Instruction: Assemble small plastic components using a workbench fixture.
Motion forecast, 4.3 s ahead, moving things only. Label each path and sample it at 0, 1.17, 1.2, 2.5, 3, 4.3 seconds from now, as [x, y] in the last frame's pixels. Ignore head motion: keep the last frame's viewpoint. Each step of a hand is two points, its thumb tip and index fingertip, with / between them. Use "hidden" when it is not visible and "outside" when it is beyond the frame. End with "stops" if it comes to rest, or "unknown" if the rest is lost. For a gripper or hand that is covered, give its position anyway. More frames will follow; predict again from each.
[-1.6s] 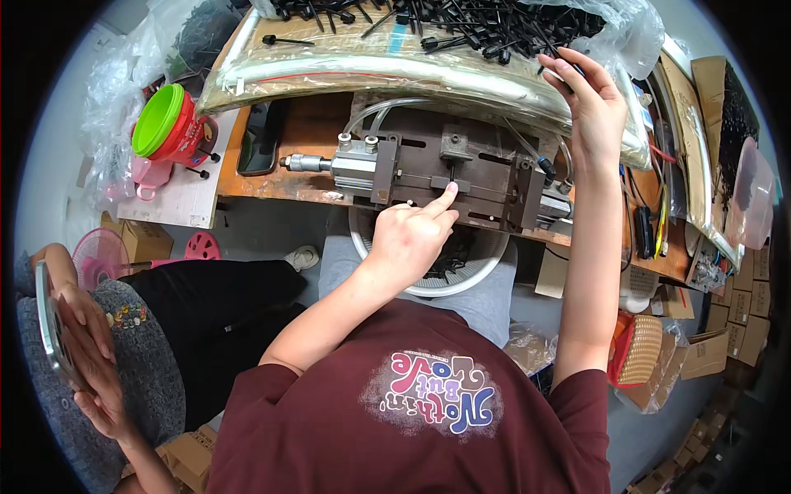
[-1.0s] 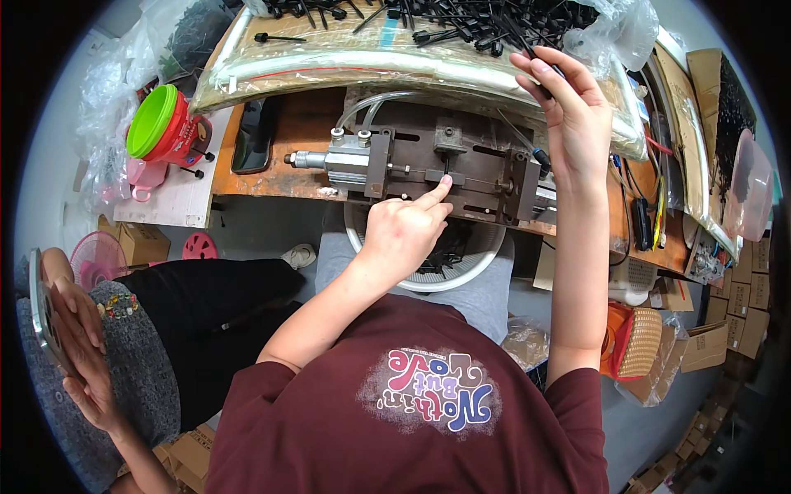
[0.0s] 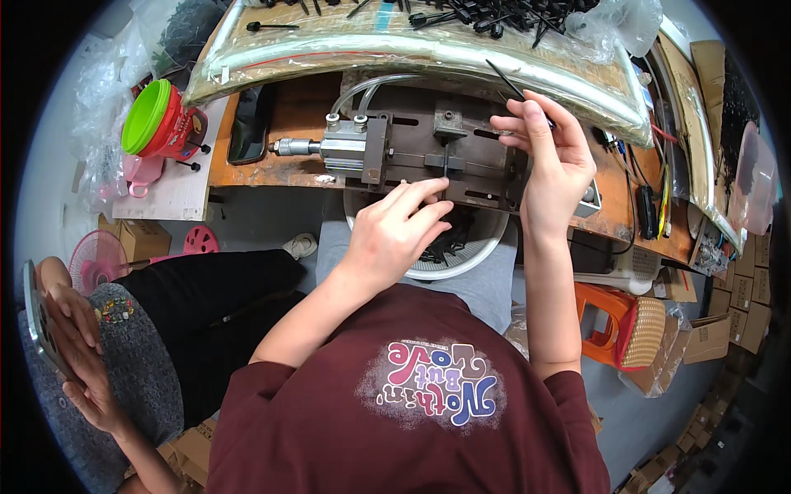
black plastic stem with knob: [519, 94] [441, 188] [441, 190] hidden hidden hidden
black plastic stem with knob: [429, 19] [429, 19] [429, 19] [451, 126] [446, 158] hidden
black plastic stem with knob: hidden hidden hidden [445, 22] [443, 25] [445, 155]
left hand: [443, 227]/[445, 205] [413, 53]/[407, 32] [407, 33]/[402, 12] [444, 168]/[451, 138] [436, 213]/[443, 195] [448, 23]/[439, 12]
right hand: [532, 107]/[525, 92] [453, 217]/[462, 201] [448, 218]/[457, 203] [464, 32]/[482, 19] [458, 43]/[464, 30] [438, 210]/[442, 196]

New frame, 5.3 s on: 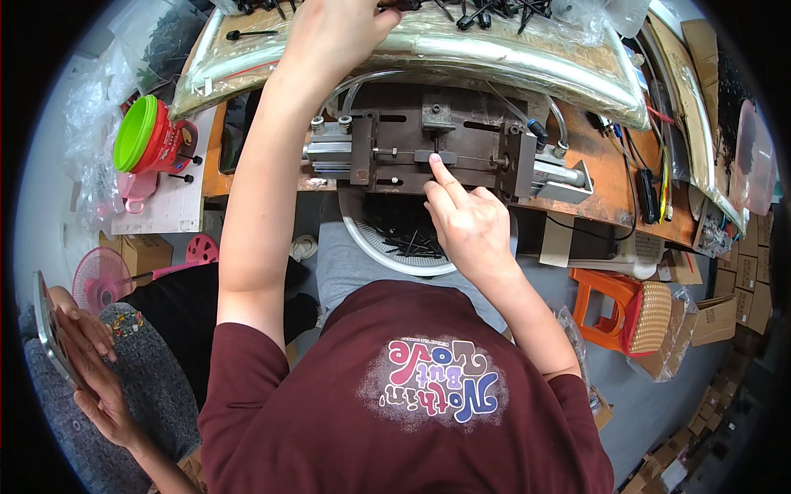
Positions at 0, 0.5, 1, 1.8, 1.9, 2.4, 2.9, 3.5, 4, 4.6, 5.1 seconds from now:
black plastic stem with knob: [403, 5] [442, 187] [438, 157] [433, 178] [433, 178] hidden hidden hidden hidden hidden hidden
black plastic stem with knob: [393, 5] [425, 138] [393, 138] [408, 160] [415, 163] [436, 157] [435, 152] hidden hidden hidden hidden
black plastic stem with knob: hidden hidden hidden [472, 16] [472, 16] [480, 20] [470, 14] [437, 180] [436, 150] [436, 165] hidden
black plastic stem with knob: hidden hidden hidden hidden hidden hidden hidden [472, 16] [461, 30] [447, 49] [433, 153]
left hand: [400, 11]/outside [417, 176]/[441, 152] [413, 192]/[423, 151] [411, 213]/[410, 184] [415, 217]/[413, 190] [432, 215]/[435, 197] [432, 210]/[435, 192] [440, 53]/[433, 37] [478, 24]/[473, 12] [441, 85]/[447, 57] [428, 214]/[434, 192]
right hand: [432, 206]/[435, 194] [446, 230]/[451, 190] [443, 214]/[439, 194] [455, 146]/[463, 126] [476, 94]/[484, 77] [465, 25]/[480, 19] [479, 18]/[482, 20] [445, 207]/[448, 189] [438, 208]/[438, 193] [428, 204]/[439, 183] outside

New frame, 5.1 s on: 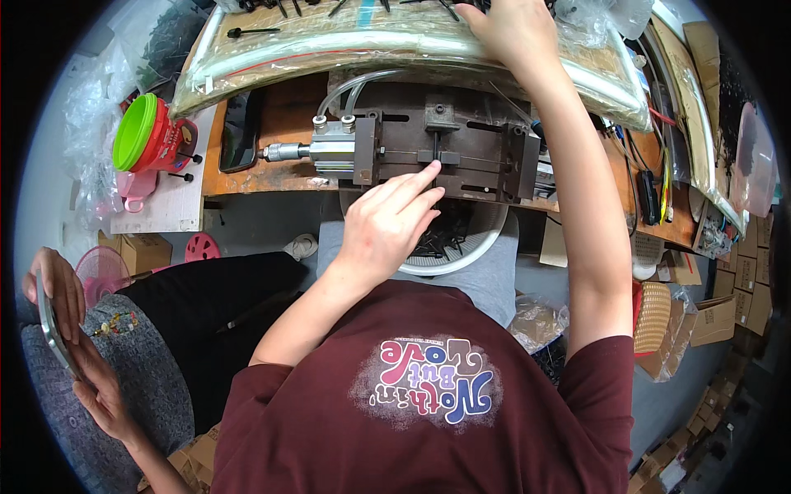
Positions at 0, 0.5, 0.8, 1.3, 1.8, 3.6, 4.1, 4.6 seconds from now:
black plastic stem with knob: [436, 153] [439, 152] [439, 151] [438, 158] [441, 256] hidden hidden hidden
black plastic stem with knob: hidden hidden hidden hidden hidden [440, 152] [435, 176] hidden
black plastic stem with knob: hidden hidden hidden hidden hidden [508, 154] [461, 180] [443, 157]
black plastic stem with knob: hidden hidden hidden hidden hidden [525, 161] [469, 187] [528, 132]
black plastic stem with knob: hidden hidden hidden hidden hidden [546, 187] [483, 221] [546, 172]
black plastic stem with knob: hidden hidden hidden hidden hidden [555, 179] [493, 223] [555, 166]
left hand: [431, 213]/[437, 191] [432, 209]/[438, 191] [433, 209]/[438, 192] [438, 221]/[441, 201] [438, 275]/[444, 253] [436, 211]/[439, 193] [453, 222]/[452, 186] [437, 211]/[440, 195]
right hand: outside [497, 18]/[498, 4] [481, 12]/outside [488, 19]/outside [498, 13]/outside [514, 161]/[508, 130] [471, 206]/[464, 166] [524, 132]/[516, 103]

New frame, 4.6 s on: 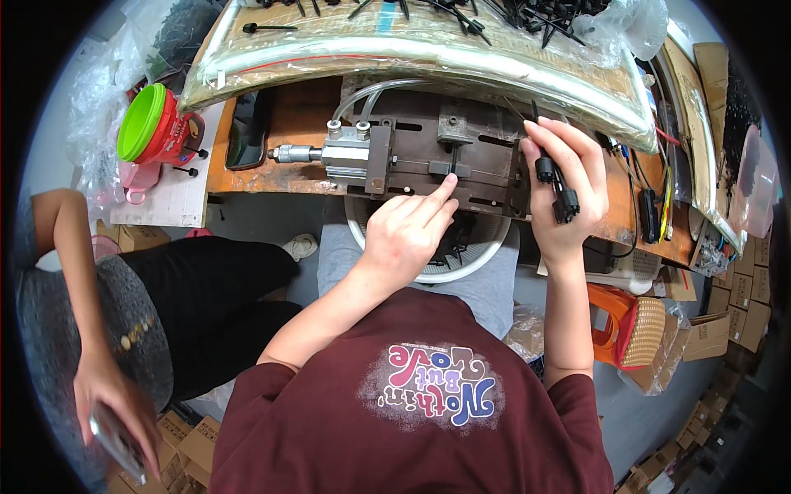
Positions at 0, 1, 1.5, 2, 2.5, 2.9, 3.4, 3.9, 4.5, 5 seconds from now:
black plastic stem with knob: [541, 151] [472, 196] [450, 168] [450, 164] [417, 230] [437, 254] [457, 228] [458, 228] [382, 211] [408, 215]
black plastic stem with knob: [556, 191] [479, 249] [522, 222] [510, 223] [465, 222] [446, 175] [450, 163] [449, 161] hidden hidden
black plastic stem with knob: [565, 186] [492, 249] [535, 227] [530, 231] [520, 227] [513, 225] [532, 204] [498, 193] [449, 164] [448, 176]
left hand: [444, 221]/[448, 206] [462, 239]/[464, 211] [445, 224]/[448, 206] [445, 221]/[446, 205] [460, 267]/[457, 227] [447, 235]/[448, 213] [445, 218]/[448, 201] [445, 219]/[446, 202] [386, 203]/[418, 210] [412, 229]/[437, 222]
right hand: [537, 150]/[532, 122] [477, 220]/[478, 191] [505, 192]/[524, 184] [503, 203]/[518, 191] [473, 220]/[477, 200] [495, 202]/[507, 182] [495, 229]/[529, 200] [488, 233]/[494, 213] [447, 218]/[448, 204] [447, 211]/[448, 196]

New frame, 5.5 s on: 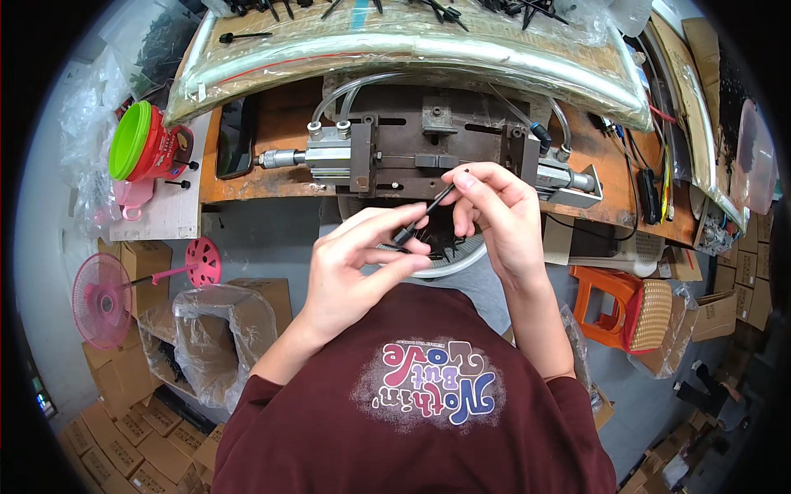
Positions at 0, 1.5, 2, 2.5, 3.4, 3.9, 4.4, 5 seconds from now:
black plastic stem with knob: [424, 216] [454, 230] [452, 233] [449, 222] [438, 154] [451, 154] [432, 177] hidden
right hand: [461, 179]/[444, 177] [487, 181]/[464, 189] [479, 191]/[458, 196] [453, 204]/[443, 203] [730, 416]/[707, 439] unknown

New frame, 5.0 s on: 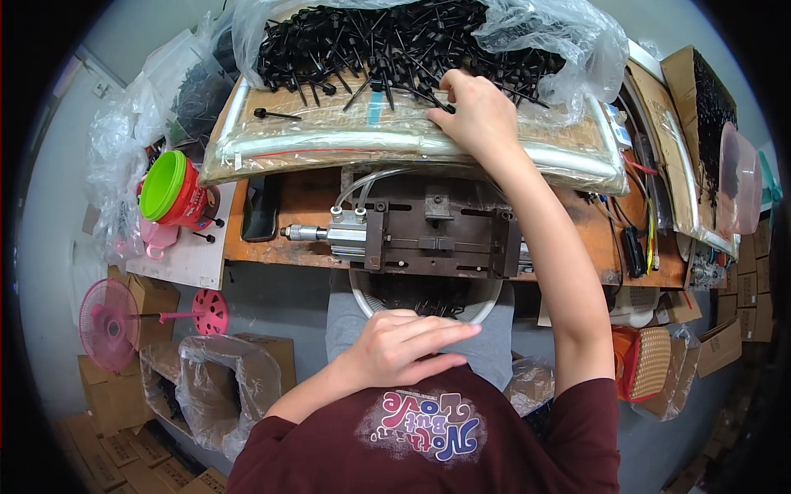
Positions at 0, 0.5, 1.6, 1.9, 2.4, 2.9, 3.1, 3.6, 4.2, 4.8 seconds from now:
black plastic stem with knob: [433, 100] [457, 102] [434, 255] [438, 238] [439, 239] hidden hidden hidden hidden hidden
black plastic stem with knob: hidden [469, 107] [506, 209] [515, 208] [471, 259] [442, 248] [439, 241] [437, 236] hidden hidden
small bunch of black plastic stems: hidden hidden hidden hidden hidden hidden hidden hidden [453, 78] [423, 94]
left hand: [456, 366]/[469, 336] outside [436, 303]/[437, 281] [433, 288]/[437, 271] [434, 287]/[437, 271] [426, 336]/[430, 318] [437, 361]/[433, 331] [439, 359]/[432, 336] [429, 356]/[420, 344] [386, 262]/[389, 237]
right hand: [434, 105]/[448, 93] [468, 116]/[473, 106] [515, 226]/[513, 205] [514, 246]/[514, 215] [465, 296]/[470, 280] [446, 300]/[446, 283] [441, 297]/[440, 276] [435, 286]/[435, 274] [456, 88]/[466, 85] [451, 113]/[449, 104]

